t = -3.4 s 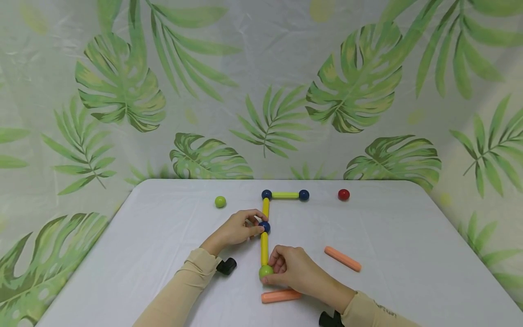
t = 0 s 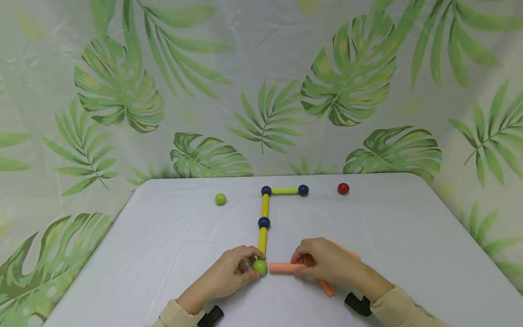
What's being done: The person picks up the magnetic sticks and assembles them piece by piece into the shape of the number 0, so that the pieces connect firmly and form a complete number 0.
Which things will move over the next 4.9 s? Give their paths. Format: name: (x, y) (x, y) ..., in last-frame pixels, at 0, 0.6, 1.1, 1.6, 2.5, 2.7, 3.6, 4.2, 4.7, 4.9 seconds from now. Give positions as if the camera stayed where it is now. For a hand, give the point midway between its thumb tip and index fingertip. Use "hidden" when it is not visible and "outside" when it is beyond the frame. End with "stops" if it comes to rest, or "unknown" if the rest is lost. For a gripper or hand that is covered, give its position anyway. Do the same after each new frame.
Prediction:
orange magnetic stick: (324, 282) (324, 282) (324, 282) (327, 274) (345, 257) (350, 253) stops
orange magnetic stick: (346, 251) (346, 251) (346, 251) (346, 251) (348, 246) (353, 243) stops
right hand: (296, 269) (296, 268) (318, 267) (328, 272) (344, 255) (349, 252) (291, 203) (232, 191) (224, 194) (223, 197)

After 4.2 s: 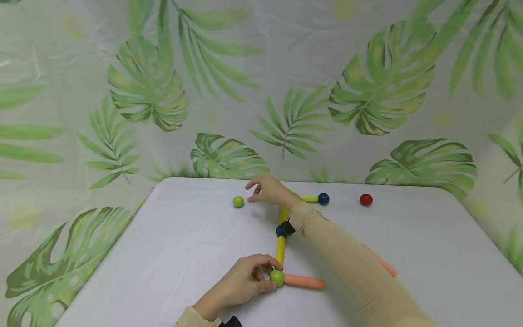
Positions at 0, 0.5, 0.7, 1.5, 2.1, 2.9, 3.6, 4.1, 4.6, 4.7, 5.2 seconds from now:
green magnetic ball: (238, 202) (238, 202) (238, 201) (246, 201) (287, 205) (337, 236) (346, 270) (342, 277) (339, 279) stops
right hand: (251, 194) (243, 197) (241, 199) (248, 202) (287, 206) (338, 238) (348, 271) (344, 277) (342, 279) stops

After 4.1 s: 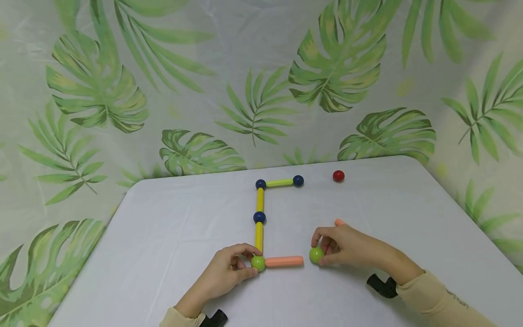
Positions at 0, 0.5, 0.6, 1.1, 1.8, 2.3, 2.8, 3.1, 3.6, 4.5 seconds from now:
orange magnetic stick: (348, 241) (348, 241) (348, 241) (348, 241) (348, 241) (348, 241) (349, 241) (348, 243) (344, 246) (319, 233)
left hand: (264, 262) (264, 262) (265, 262) (265, 262) (266, 261) (267, 260) (275, 258) (286, 257) (296, 261) (296, 262)
right hand: (318, 255) (316, 258) (316, 258) (313, 259) (344, 239) (351, 242) (350, 242) (350, 245) (347, 247) (322, 234)

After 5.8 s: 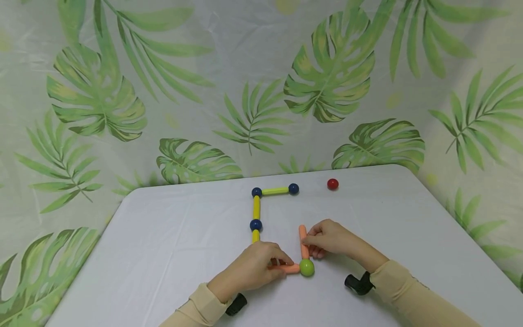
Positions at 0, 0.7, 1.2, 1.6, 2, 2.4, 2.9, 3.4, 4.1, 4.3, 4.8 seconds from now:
red magnetic ball: (333, 184) (333, 184) (333, 184) (333, 184) (332, 183) (332, 184) (325, 191) (315, 199) (307, 209) (305, 212) (301, 217)
left hand: (293, 267) (295, 267) (306, 263) (310, 263) (313, 263) stops
right hand: (307, 245) (311, 242) (329, 208) (337, 188) (336, 181) (332, 183) (326, 191) (316, 198) (308, 207) (306, 210) (302, 215)

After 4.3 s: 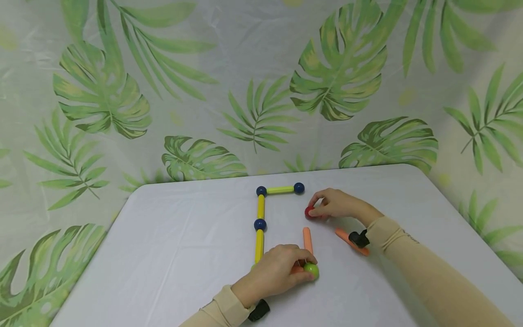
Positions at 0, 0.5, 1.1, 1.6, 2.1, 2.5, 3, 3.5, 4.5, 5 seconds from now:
orange magnetic stick: (351, 242) (351, 242) (351, 242) (351, 242) (351, 242) (351, 242) (351, 242) (352, 242) (338, 216) (316, 201)
red magnetic ball: (311, 213) (306, 218) (305, 223) stops
left hand: (317, 270) (318, 269) (318, 269) (317, 269) (303, 245) (273, 209) (262, 199) (266, 201) stops
right hand: (312, 210) (307, 216) (306, 221) (306, 221) (320, 217) (339, 222) (354, 235) (357, 244) (339, 215) (319, 202)

